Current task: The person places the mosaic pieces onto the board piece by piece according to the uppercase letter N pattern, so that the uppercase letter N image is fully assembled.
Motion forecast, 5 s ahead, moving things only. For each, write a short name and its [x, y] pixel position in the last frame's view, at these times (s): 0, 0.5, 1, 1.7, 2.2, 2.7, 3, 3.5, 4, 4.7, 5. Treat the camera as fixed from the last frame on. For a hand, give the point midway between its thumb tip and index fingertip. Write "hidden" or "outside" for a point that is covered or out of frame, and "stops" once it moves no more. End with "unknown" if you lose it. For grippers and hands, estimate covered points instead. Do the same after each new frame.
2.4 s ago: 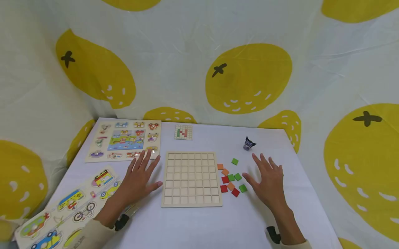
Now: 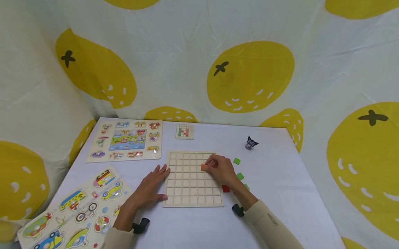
orange square tile: [227, 172] [227, 172] [227, 172] [227, 172] [226, 172] [225, 172] [216, 173] [204, 176] stops
right hand: [209, 167] [206, 168] [213, 166] [231, 171] [229, 172] [228, 172] [221, 173] [209, 175] [206, 175] [216, 174] [228, 177]

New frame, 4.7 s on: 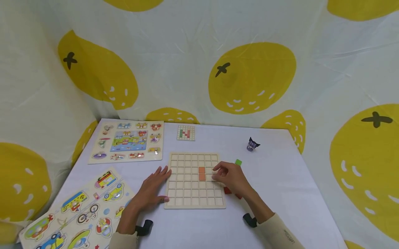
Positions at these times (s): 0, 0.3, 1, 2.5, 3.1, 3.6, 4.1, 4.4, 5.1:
orange square tile: [234, 188] [234, 188] [234, 189] [208, 185] [202, 185] stops
right hand: [217, 175] [230, 179] [238, 190] [214, 185] [207, 186] [213, 181] [229, 179] stops

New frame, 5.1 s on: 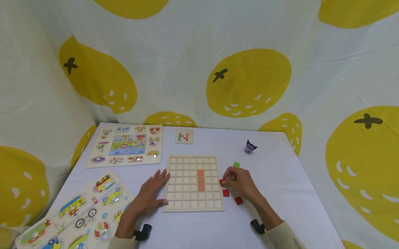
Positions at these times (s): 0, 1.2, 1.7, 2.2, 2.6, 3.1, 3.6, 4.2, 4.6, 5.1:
red square tile: [223, 182] [203, 195] stops
red square tile: [226, 193] hidden hidden hidden hidden hidden [226, 193] [228, 194] [226, 192] [212, 190]
right hand: [227, 182] [209, 195] [207, 193] [207, 196] [206, 197] [216, 194] [231, 196] [230, 197] [231, 193] [218, 191]

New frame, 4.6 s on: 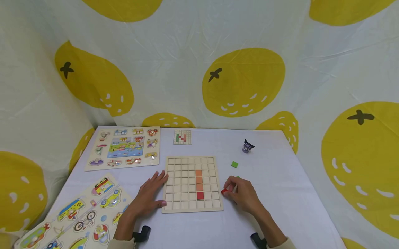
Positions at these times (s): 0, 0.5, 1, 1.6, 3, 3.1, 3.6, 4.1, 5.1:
red square tile: [224, 191] [210, 190] [201, 188] [195, 187] [192, 188] stops
red square tile: [238, 199] [238, 199] [238, 199] [238, 199] [238, 199] [238, 199] [237, 200] [237, 200] [231, 203]
right hand: [229, 192] [216, 190] [206, 188] [201, 187] [198, 191] [198, 191] [211, 194] [238, 201] [236, 204]

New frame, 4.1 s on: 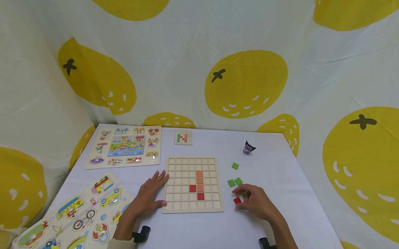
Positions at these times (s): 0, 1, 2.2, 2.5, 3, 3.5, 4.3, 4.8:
red square tile: [238, 201] [232, 204] [202, 190] [197, 188] [190, 184] [185, 180] stops
right hand: [238, 202] [237, 206] [207, 190] [201, 188] [194, 184] [190, 180] [192, 180] [215, 178]

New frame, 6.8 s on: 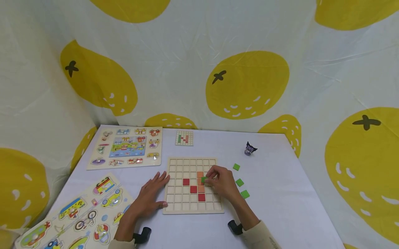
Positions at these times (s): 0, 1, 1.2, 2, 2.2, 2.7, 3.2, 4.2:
green square tile: [204, 180] [183, 177] [182, 177] [178, 175] stops
right hand: [210, 180] [188, 177] [187, 176] [183, 175] [183, 176] [196, 167] [219, 163] [238, 170]

